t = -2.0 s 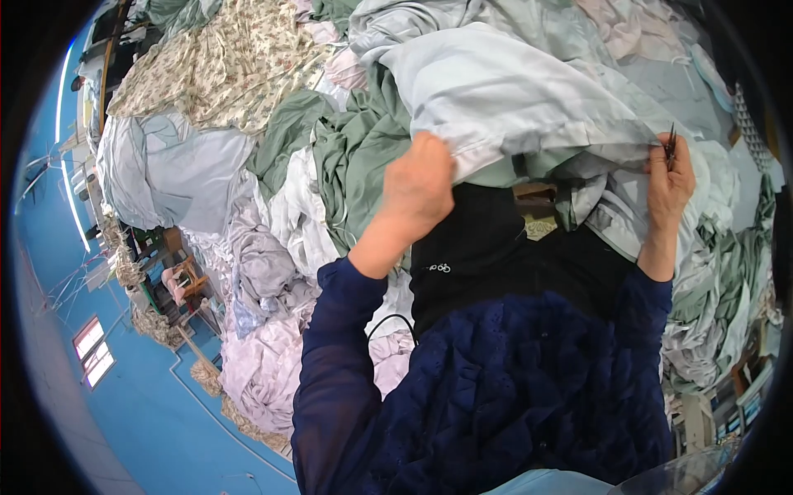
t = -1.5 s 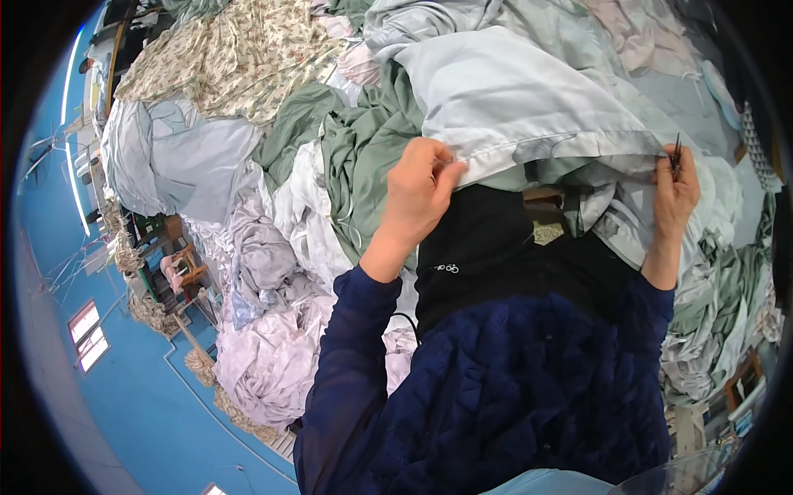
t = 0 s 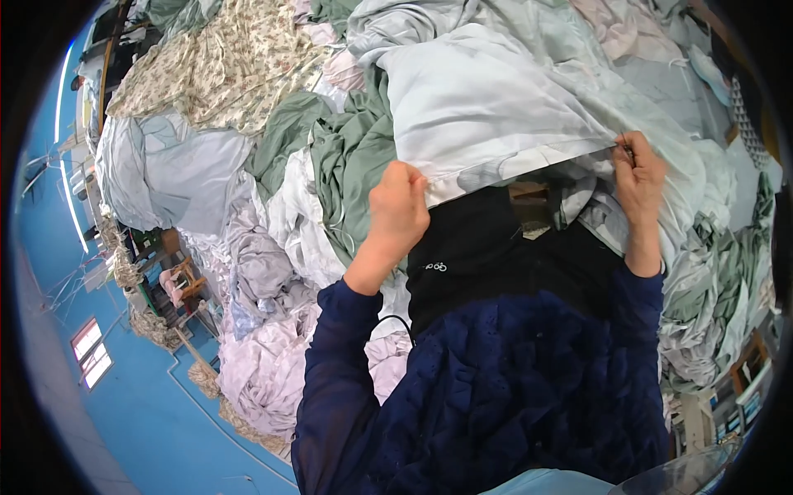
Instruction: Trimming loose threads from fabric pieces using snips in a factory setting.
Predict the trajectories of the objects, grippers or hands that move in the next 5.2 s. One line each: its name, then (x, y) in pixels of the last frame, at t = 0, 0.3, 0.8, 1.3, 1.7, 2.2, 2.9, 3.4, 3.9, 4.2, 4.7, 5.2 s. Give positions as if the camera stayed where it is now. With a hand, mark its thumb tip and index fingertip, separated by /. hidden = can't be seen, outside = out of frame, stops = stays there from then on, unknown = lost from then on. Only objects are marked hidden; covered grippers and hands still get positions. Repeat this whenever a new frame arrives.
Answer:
pale blue-white pillowcase: (489, 114) (486, 117) (488, 110) (491, 107) (494, 106) (492, 108) (489, 106) (484, 108) (479, 106) (476, 104) (472, 108) (464, 104)
black thread snips: (623, 148) (615, 146) (616, 146) (617, 146) (617, 146) (620, 146) (617, 145) (568, 177) (486, 179) (484, 176) (498, 169) (473, 177)
left hand: (420, 179)/(415, 181) (396, 182)/(390, 189) (439, 179)/(429, 174) (462, 170)/(455, 171) (485, 160)/(485, 163) (432, 188)/(432, 196) (472, 173)/(459, 176) (462, 183)/(458, 188) (468, 187)/(460, 188) (470, 187)/(462, 188) (428, 187)/(418, 189) (447, 180)/(431, 171)
right hand: (618, 146)/(619, 141) (611, 148)/(614, 145) (613, 148)/(614, 145) (611, 149)/(613, 145) (611, 147)/(613, 146) (613, 148)/(616, 145) (613, 147)/(613, 143) (565, 184)/(563, 161) (495, 186)/(487, 163) (493, 183)/(487, 163) (495, 177)/(493, 157) (473, 188)/(469, 167)

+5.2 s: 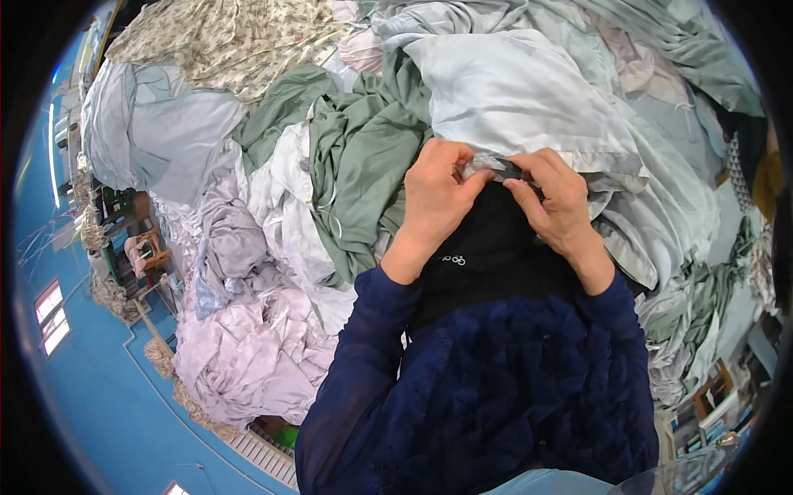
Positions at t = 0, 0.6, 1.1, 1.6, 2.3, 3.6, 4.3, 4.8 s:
black thread snips: (515, 171) (496, 168) (498, 165) (489, 170) (482, 173) (501, 161) stops
left hand: (481, 170)/(468, 158) (465, 163)/(461, 168) (472, 166)/(467, 162) (463, 172)/(459, 172) (462, 174)/(456, 175) (452, 164)/(451, 166) (448, 170)/(448, 174) (413, 162)/(419, 166)
right hand: (513, 181)/(514, 159) (501, 177)/(497, 156) (502, 178)/(503, 157) (500, 182)/(493, 160) (494, 185)/(487, 162) (501, 167)/(499, 152) stops

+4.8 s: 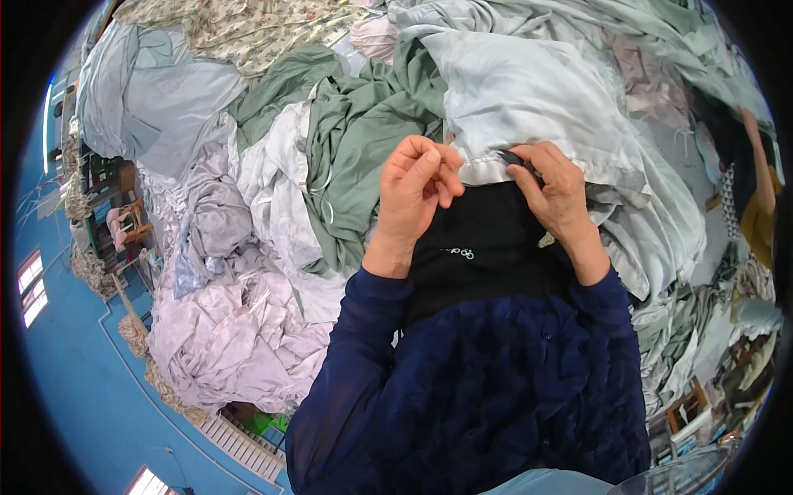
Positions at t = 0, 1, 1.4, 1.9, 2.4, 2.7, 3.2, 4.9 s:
pale blue-white pillowcase: (530, 104) (533, 104) (532, 105) (546, 108) (536, 108) (533, 108) (540, 108) (526, 113)
black thread snips: (515, 160) (516, 158) (514, 158) (544, 159) (611, 174) (614, 171) (609, 191) (516, 181)
left hand: (431, 150)/(436, 154) (465, 159)/(456, 163) (459, 161)/(448, 164) (502, 211)/(495, 214) (560, 218)/(558, 209) (576, 190)/(577, 178) (553, 238)/(556, 226) (445, 210)/(454, 208)
right hand: (516, 168)/(517, 152) (515, 167)/(517, 152) (515, 167)/(516, 151) (532, 167)/(534, 148) (601, 180)/(600, 174) (602, 174)/(610, 162) (602, 191)/(609, 178) (514, 179)/(518, 174)

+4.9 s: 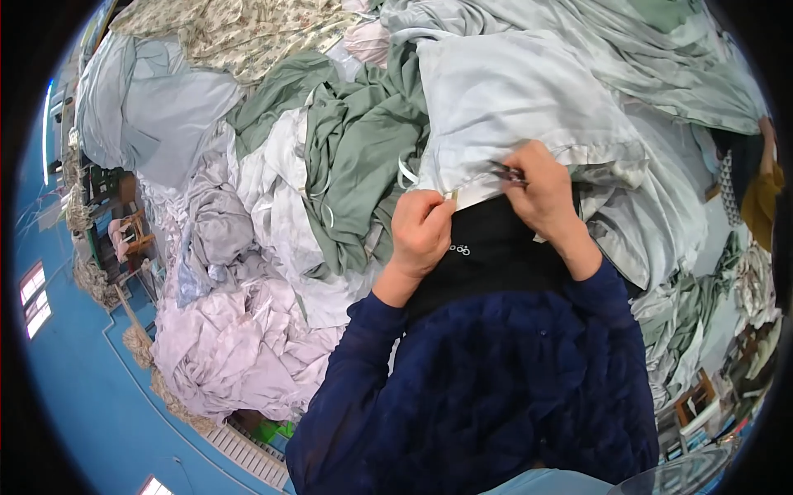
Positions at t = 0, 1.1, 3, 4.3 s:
black thread snips: (511, 173) (539, 169) (534, 180) (478, 177)
left hand: (442, 205)/(450, 203) (475, 187)/(465, 182) (476, 176)/(469, 180) (461, 172)/(460, 180)
right hand: (508, 171)/(512, 166) (527, 165)/(536, 167) (524, 191)/(533, 171) (492, 187)/(497, 178)

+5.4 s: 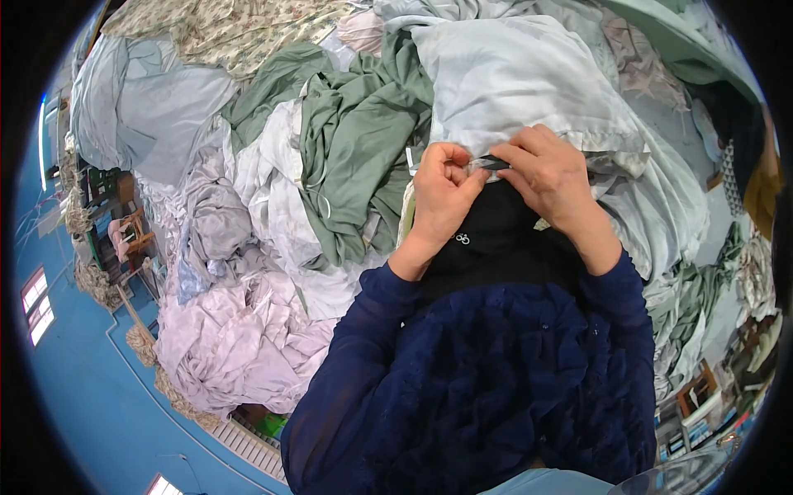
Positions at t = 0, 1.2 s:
black thread snips: (493, 162) (533, 152)
left hand: (484, 172)/(463, 161) (491, 168)/(482, 155)
right hand: (510, 174)/(500, 151) (528, 163)/(530, 136)

